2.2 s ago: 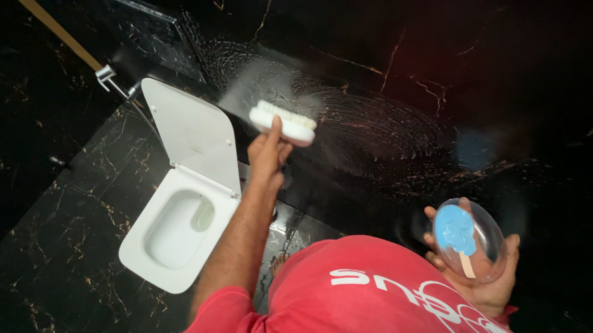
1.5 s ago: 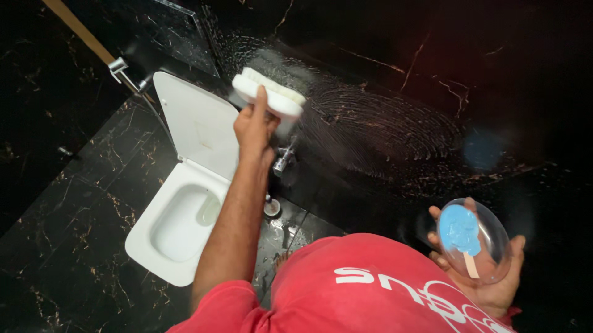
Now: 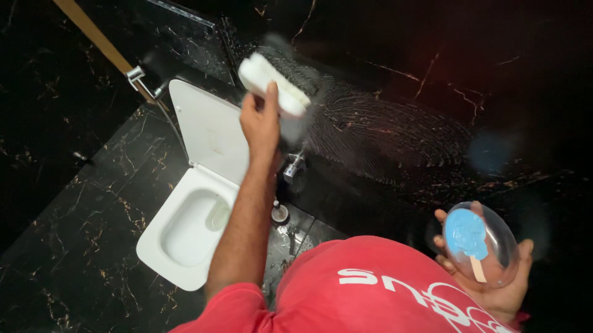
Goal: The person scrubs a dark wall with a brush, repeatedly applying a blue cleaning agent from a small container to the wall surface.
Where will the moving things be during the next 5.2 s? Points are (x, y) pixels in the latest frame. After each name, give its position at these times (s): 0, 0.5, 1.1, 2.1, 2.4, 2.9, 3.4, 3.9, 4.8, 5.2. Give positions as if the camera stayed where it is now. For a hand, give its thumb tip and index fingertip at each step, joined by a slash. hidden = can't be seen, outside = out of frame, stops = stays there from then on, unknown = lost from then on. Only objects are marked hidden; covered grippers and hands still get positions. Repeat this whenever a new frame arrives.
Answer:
white scrub brush: (274, 86) (302, 155) (278, 129) (276, 131) (257, 60) (292, 137) (340, 140) (439, 133) (442, 151) (377, 186)
clear plastic container of blue cleaner: (480, 245) (473, 244) (478, 244) (469, 243) (469, 240) (467, 241) (486, 252) (501, 258) (494, 267) (487, 268)
left hand: (274, 92)/(276, 97) (295, 144)/(303, 156) (274, 121)/(279, 125) (268, 121)/(277, 126) (256, 62)/(251, 67) (284, 126)/(295, 130) (345, 137)/(338, 134) (439, 140)/(428, 132) (442, 159)/(428, 147) (377, 186)/(376, 189)
right hand: (534, 242)/(475, 211) (527, 243)/(470, 211) (531, 241)/(472, 210) (521, 237)/(464, 209) (520, 237)/(463, 211) (517, 234)/(460, 207) (540, 249)/(479, 215) (562, 257)/(495, 218) (552, 271)/(492, 232) (538, 272)/(487, 237)

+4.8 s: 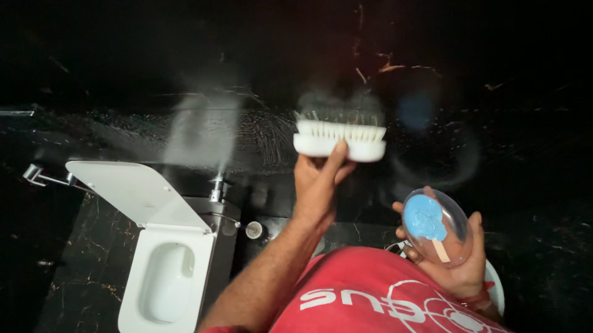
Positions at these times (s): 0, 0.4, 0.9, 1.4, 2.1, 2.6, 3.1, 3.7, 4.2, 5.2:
white scrub brush: (340, 142) (320, 184) (336, 205) (312, 227) (309, 238) (316, 249) (314, 250) (309, 247) (400, 256) (469, 183)
clear plastic container of blue cleaner: (436, 228) (433, 229) (417, 230) (369, 237) (343, 247) (347, 268) (347, 268) (343, 268) (309, 229) (291, 231)
left hand: (339, 151)/(330, 140) (319, 185)/(321, 187) (324, 199)/(346, 193) (291, 208)/(335, 204) (291, 218)/(328, 217) (303, 225)/(339, 232) (306, 226)/(338, 231) (295, 219)/(337, 235) (294, 224)/(295, 191) (259, 220)/(286, 207)
right hand: (483, 212)/(424, 192) (473, 217)/(424, 197) (451, 218)/(405, 202) (399, 225)/(370, 213) (360, 229)/(356, 213) (326, 246)/(314, 202) (324, 252)/(303, 211) (324, 253)/(309, 213) (438, 244)/(398, 229) (455, 192)/(494, 175)

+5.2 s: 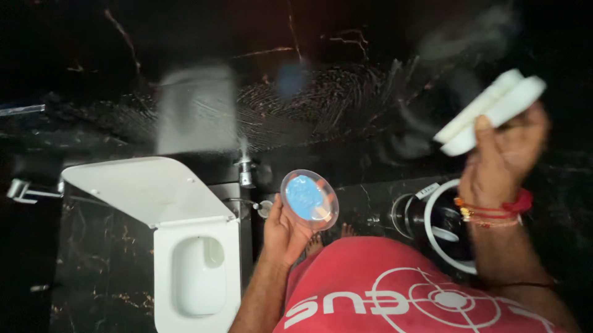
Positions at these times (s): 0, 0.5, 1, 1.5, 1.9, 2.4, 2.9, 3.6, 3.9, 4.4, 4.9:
white scrub brush: (489, 113) (446, 99) (445, 117) (334, 161) (393, 127) (316, 150) (297, 157) (319, 143) (353, 164) (348, 145) (275, 158)
clear plastic container of blue cleaner: (309, 200) (298, 210) (249, 204) (210, 204) (197, 204) (199, 200) (198, 202) (192, 202) (188, 209) (188, 207) (196, 204)
left hand: (275, 195)/(300, 177) (265, 206)/(294, 186) (215, 196)/(247, 181) (178, 189)/(218, 180) (167, 184)/(210, 177) (169, 182)/(211, 179) (168, 184)/(210, 180) (163, 184)/(206, 178) (156, 192)/(202, 185) (156, 190)/(199, 181) (166, 187)/(210, 180)
right hand: (476, 125)/(514, 100) (430, 120)/(466, 109) (421, 129)/(459, 117) (341, 159)/(343, 152) (383, 134)/(391, 133) (319, 156)/(325, 152) (304, 162)/(306, 157) (319, 152)/(320, 152) (354, 160)/(348, 148) (353, 151)/(348, 151) (287, 162)/(282, 161)

